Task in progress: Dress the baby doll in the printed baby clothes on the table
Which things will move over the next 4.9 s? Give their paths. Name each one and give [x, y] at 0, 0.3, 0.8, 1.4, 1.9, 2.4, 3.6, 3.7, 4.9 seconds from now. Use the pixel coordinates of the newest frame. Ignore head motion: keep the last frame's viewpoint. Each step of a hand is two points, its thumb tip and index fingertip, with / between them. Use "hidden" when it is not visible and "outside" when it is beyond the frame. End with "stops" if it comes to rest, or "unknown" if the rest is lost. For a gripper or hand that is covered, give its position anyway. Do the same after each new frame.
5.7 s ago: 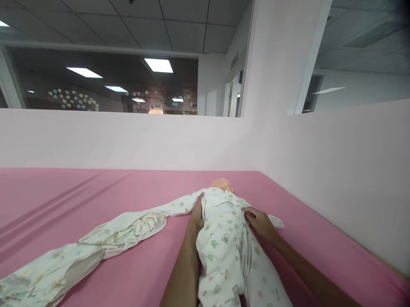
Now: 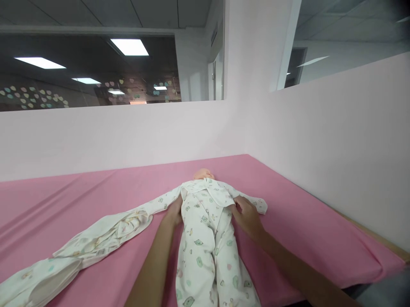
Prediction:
green-printed white baby shirt: [206, 191] [206, 191] [205, 195] [203, 197] [204, 198] [203, 198] [198, 195] [196, 194] [203, 200]
right hand: [232, 203]/[237, 211] [232, 212]/[239, 222] [231, 215]/[234, 219] [236, 228]/[238, 233] [229, 214]/[235, 223] [231, 211]/[233, 210] [198, 184]/[202, 182] unknown

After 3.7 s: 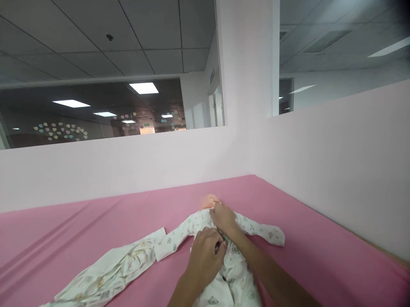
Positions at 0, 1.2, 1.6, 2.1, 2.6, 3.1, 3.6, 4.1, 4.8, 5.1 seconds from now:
green-printed white baby shirt: [208, 222] [214, 229] [213, 231] [216, 232] [216, 233] [214, 233] [213, 232] [213, 232] [219, 231] [241, 223]
left hand: [222, 243]/[222, 252] [208, 215]/[211, 217] [204, 215]/[206, 218] [211, 221]/[214, 212] [208, 218]/[214, 217] [206, 219]/[210, 222] [207, 218]/[210, 222] [207, 218]/[210, 222] [205, 218]/[209, 223] [178, 214]/[181, 217]

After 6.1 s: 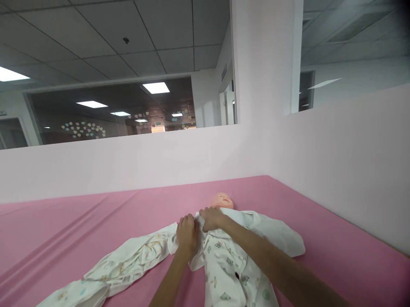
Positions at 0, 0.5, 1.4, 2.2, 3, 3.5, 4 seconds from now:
green-printed white baby shirt: [251, 226] [248, 225] [249, 224] [267, 230] [285, 235] [286, 241] [284, 237]
baby doll with white body: [226, 236] [226, 240] [230, 238] [244, 233] [244, 231] [238, 233] [239, 230]
left hand: [193, 220]/[194, 223] [180, 233]/[181, 234] [183, 229]/[182, 234] [238, 213]/[240, 214] [260, 224]/[261, 220] [271, 230]/[271, 221] [268, 218]/[264, 211]
right hand: [206, 231]/[201, 217] [206, 230]/[201, 219] [199, 222]/[194, 216] [290, 226]/[300, 234] [282, 212]/[290, 209] [282, 219]/[282, 224] [290, 219]/[291, 223]

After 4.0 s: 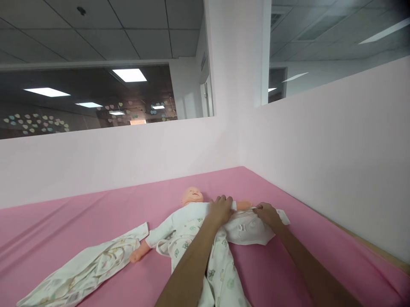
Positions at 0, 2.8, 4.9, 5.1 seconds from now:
green-printed white baby shirt: [250, 227] [244, 230] [270, 222] [270, 222]
baby doll with white body: [195, 232] hidden [182, 231] [182, 231]
right hand: [255, 209]/[256, 212] [245, 218]/[253, 219] unknown

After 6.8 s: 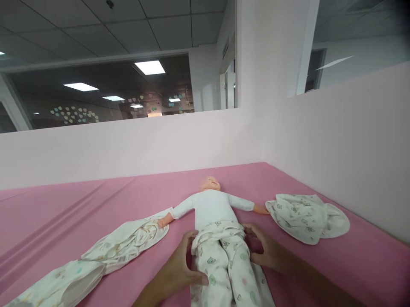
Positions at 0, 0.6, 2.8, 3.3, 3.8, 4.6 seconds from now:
green-printed white baby pants: [225, 263] [228, 269] hidden hidden [236, 248] [212, 255]
left hand: [208, 286]/[201, 233] [215, 280]/[202, 242] [222, 176]/[211, 171] [229, 172]/[220, 168] [187, 278]/[197, 241] [230, 206]/[226, 209]
right hand: [246, 255]/[239, 229] [254, 280]/[241, 234] unknown

